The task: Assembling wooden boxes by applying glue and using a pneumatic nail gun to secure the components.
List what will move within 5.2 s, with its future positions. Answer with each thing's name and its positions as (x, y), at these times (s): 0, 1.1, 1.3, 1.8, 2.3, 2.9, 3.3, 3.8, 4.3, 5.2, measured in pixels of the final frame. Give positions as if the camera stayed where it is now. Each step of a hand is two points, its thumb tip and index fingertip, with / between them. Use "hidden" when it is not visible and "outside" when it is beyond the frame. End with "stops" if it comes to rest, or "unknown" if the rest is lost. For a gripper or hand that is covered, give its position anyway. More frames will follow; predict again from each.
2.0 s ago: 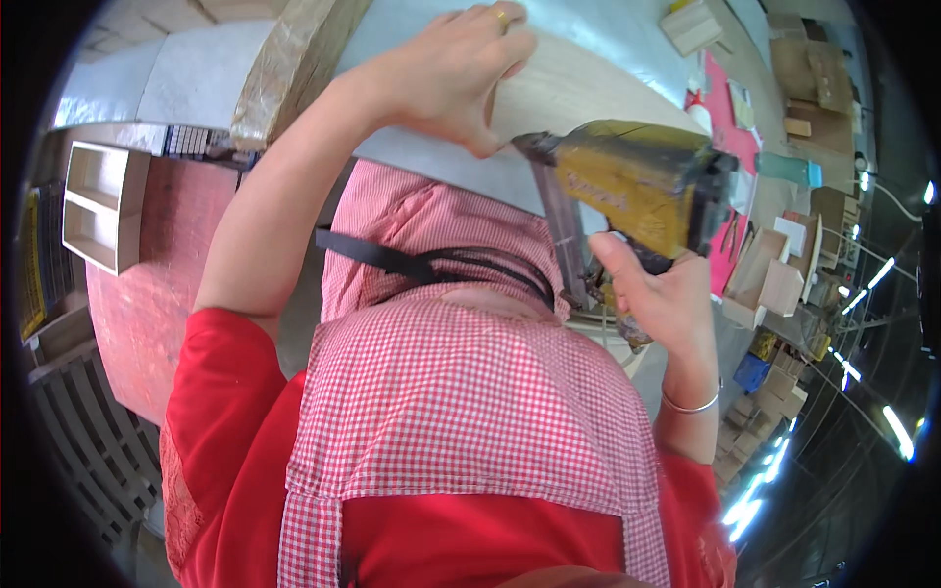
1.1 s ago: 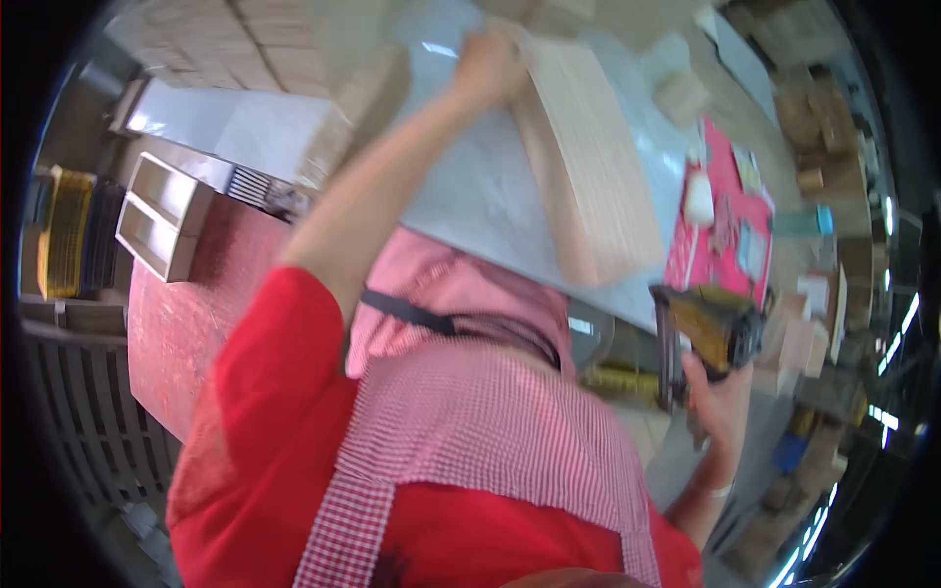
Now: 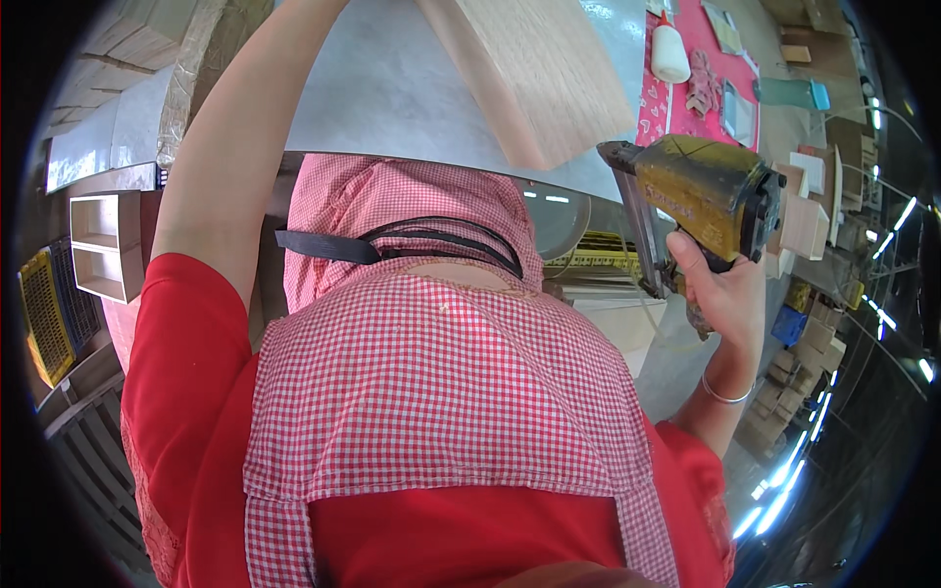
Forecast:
yellow pneumatic nail gun: (694, 203) (695, 205) (739, 191) (733, 204) (733, 204) (701, 195) (708, 194) (636, 194) (612, 196) (595, 81)
open wooden box: (532, 66) (516, 58) (513, 68) (527, 72) (522, 71) (556, 77) (541, 73) (516, 63) (511, 66) (472, 53)
left hand: outside outside (374, 91)/(323, 79) (447, 106)/(473, 34) (459, 108)/(480, 45) (512, 123)/(533, 56) (542, 110)/(548, 9) (446, 144)/(449, 21) (457, 139)/(460, 23) (470, 152)/(424, 12)
right hand: (670, 236)/(682, 208) (675, 230)/(686, 216) (711, 215)/(715, 220) (709, 226)/(711, 234) (706, 226)/(711, 224) (671, 229)/(683, 198) (676, 229)/(688, 206) (596, 241)/(609, 208) (560, 244)/(580, 210) (546, 146)/(580, 132)

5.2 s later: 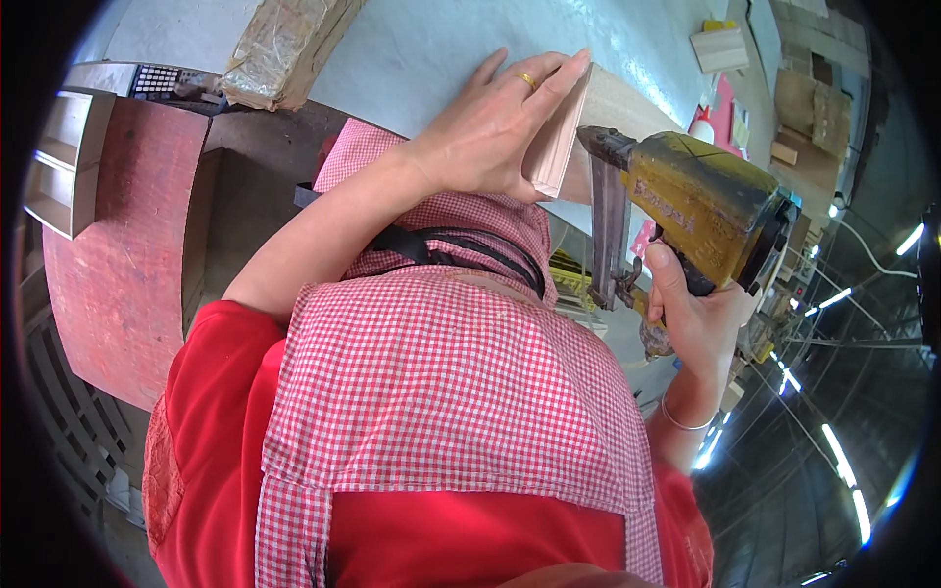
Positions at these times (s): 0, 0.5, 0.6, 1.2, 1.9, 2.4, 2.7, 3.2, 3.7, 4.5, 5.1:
yellow pneumatic nail gun: (698, 213) (705, 204) (717, 212) (707, 244) (678, 223) (691, 225) (714, 197) hidden hidden (696, 225) (696, 225)
open wooden box: (610, 125) (595, 132) (595, 132) (653, 153) (587, 72) (145, 51) (116, 314) (95, 316) (67, 304) (62, 242) (55, 264)
left hand: (537, 185)/(586, 58) (493, 197)/(487, 39) (493, 198)/(494, 42) (484, 73)/(479, 106) (465, 69)/(433, 68) (173, 236)/(150, 193) (160, 333)/(151, 323) (134, 323)/(137, 322) (125, 271)/(114, 256) (90, 243)/(84, 237) (127, 274)/(133, 284)
right hand: (652, 245)/(663, 233) (659, 243)/(673, 222) (669, 249)/(681, 228) (684, 267)/(712, 256) (662, 240)/(680, 243) (699, 232)/(716, 235) (721, 197)/(737, 198) (666, 134)/(691, 130) (645, 129)/(678, 117) (610, 128)/(640, 106) (701, 27)/(722, 45)

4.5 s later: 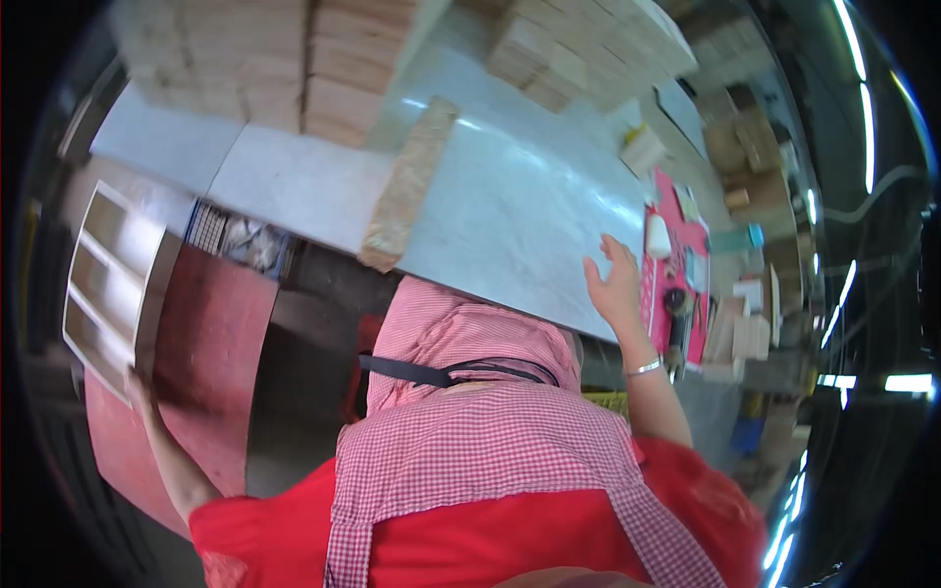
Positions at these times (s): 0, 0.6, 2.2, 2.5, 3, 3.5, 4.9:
open wooden box: (106, 345) (134, 337) stops
long wooden plank: hidden hidden hidden (499, 238) (490, 218) (492, 222) (550, 226)
small square wooden panel: (643, 151) (645, 151) (687, 219) (657, 250) (619, 285) (624, 279) (580, 266)
left hand: (129, 365)/(122, 357) (180, 405)/(185, 416) outside (495, 164)/(455, 146) (568, 311)/(576, 250) (597, 327)/(588, 254) (581, 284)/(608, 225)
right hand: (588, 262)/(603, 238) (630, 150)/(650, 155) (673, 213)/(693, 216) (639, 252)/(665, 237) (608, 303)/(614, 251) (615, 307)/(597, 277) (545, 272)/(589, 236)

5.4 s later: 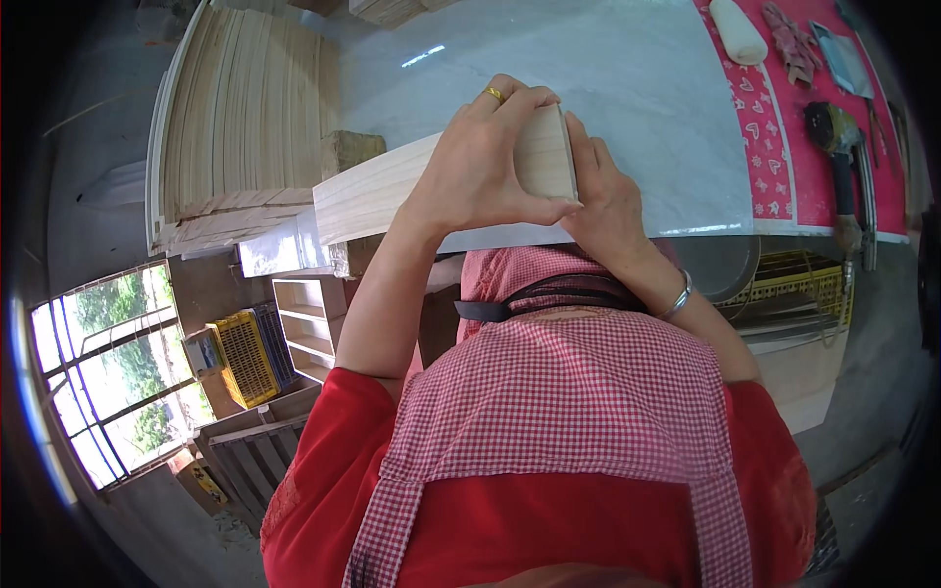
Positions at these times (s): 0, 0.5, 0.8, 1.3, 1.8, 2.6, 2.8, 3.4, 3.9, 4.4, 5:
yellow pneumatic nail gun: (838, 141) (838, 141) (838, 141) (838, 141) (838, 141) (838, 141) (838, 141) (843, 113) (734, 150) (712, 135) (681, 38)
left hand: (560, 202)/(550, 100) (558, 203)/(549, 100) (557, 203)/(548, 102) (556, 204)/(546, 104) (550, 208)/(543, 102) (551, 202)/(545, 99) (546, 203)/(540, 108) (578, 182)/(559, 91) (586, 184)/(565, 95) (589, 179)/(567, 95) (590, 190)/(548, 109)

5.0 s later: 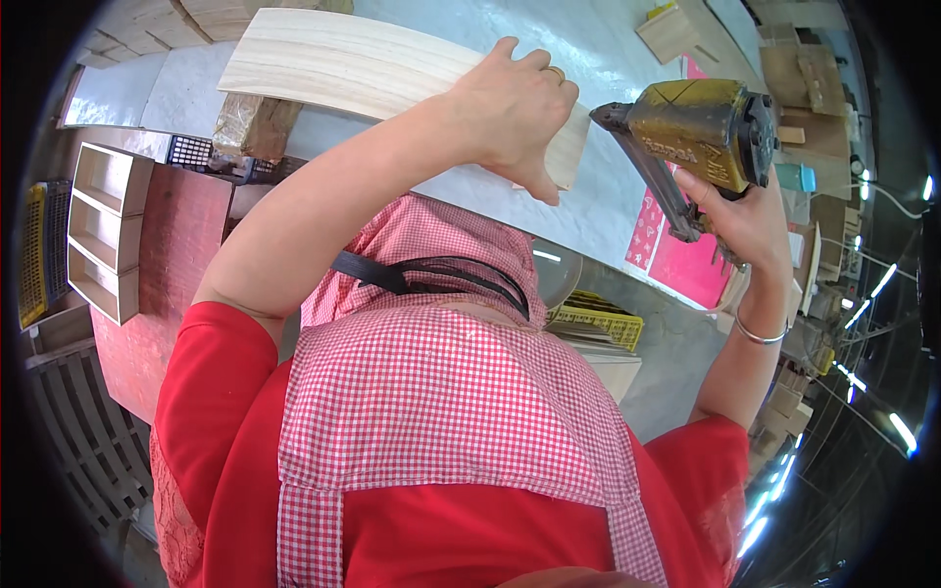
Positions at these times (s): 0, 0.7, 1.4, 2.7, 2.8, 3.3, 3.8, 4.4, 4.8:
yellow pneumatic nail gun: (694, 138) (689, 130) (682, 112) (696, 240) (703, 243) stops
long wooden plank: (409, 76) (403, 79) (404, 79) (690, 101) (689, 105) (589, 30) (604, 6) outside outside
small square wooden panel: hidden hidden hidden (779, 70) (776, 67) hidden outside (577, 75) (511, 87)
left hand: (540, 182)/(547, 98) (537, 186)/(547, 98) (531, 184)/(544, 94) (666, 72)/(672, 54) (661, 89)/(666, 69) outside (558, 6)/outside (520, 55)/(518, 48) (450, 94)/(445, 80)
right hand: (680, 173)/(691, 143) (675, 174)/(691, 139) (676, 158)/(699, 114) (708, 234)/(742, 224) (744, 227)/(795, 214) (750, 82)/(756, 85) (683, 82)/(687, 82) (704, 265)/(714, 271) (712, 280)/(718, 283)

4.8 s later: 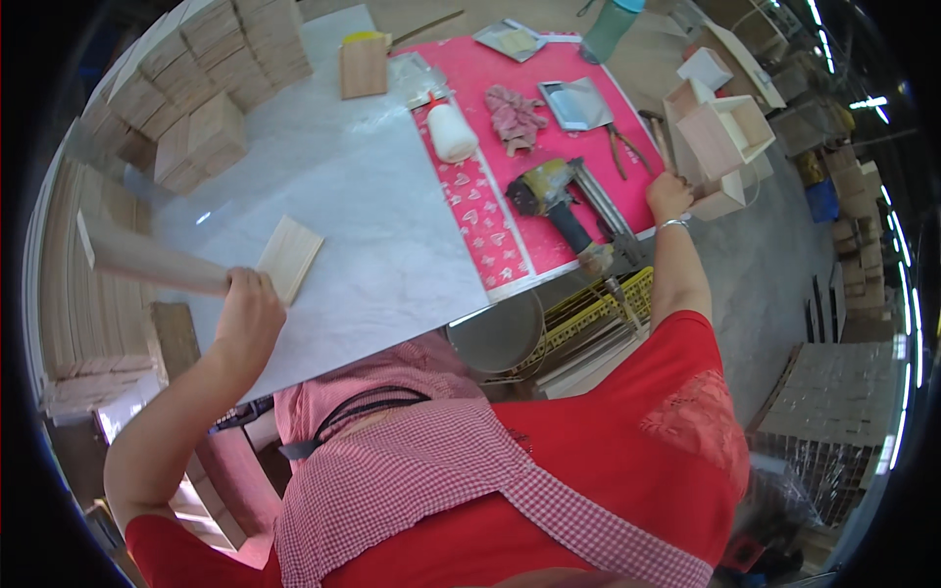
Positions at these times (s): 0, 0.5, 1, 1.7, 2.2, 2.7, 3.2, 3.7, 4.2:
long wooden plank: (169, 265) (180, 253) (162, 257) (151, 251) (268, 216) (295, 288) (286, 299) (290, 299) (269, 294)
small square wooden panel: (290, 259) (293, 250) (291, 252) (296, 250) (192, 111) hidden hidden hidden hidden
small square wooden panel: (363, 68) (363, 68) (363, 68) (363, 68) (363, 68) (363, 68) (359, 86) (444, 230) (385, 256)
wooden-handled hammer: (660, 147) (647, 118) (288, 287) (302, 257) (641, 134) (640, 160) stops
left hand: (255, 310)/(250, 301) (266, 302)/(260, 297) (256, 315)/(251, 314) (259, 316)/(255, 311) (235, 230)/(243, 209) (239, 330)/(250, 313) (317, 365)/(328, 353) (407, 303)/(388, 234) (371, 300)/(357, 216)
right hand: (662, 181)/(672, 176) (654, 155)/(667, 158) (361, 316)/(335, 278) (369, 289)/(362, 250) (643, 172)/(655, 164) (423, 83)/(445, 57) (383, 108)/(391, 94) (459, 256)/(471, 240) (388, 290)/(395, 227)

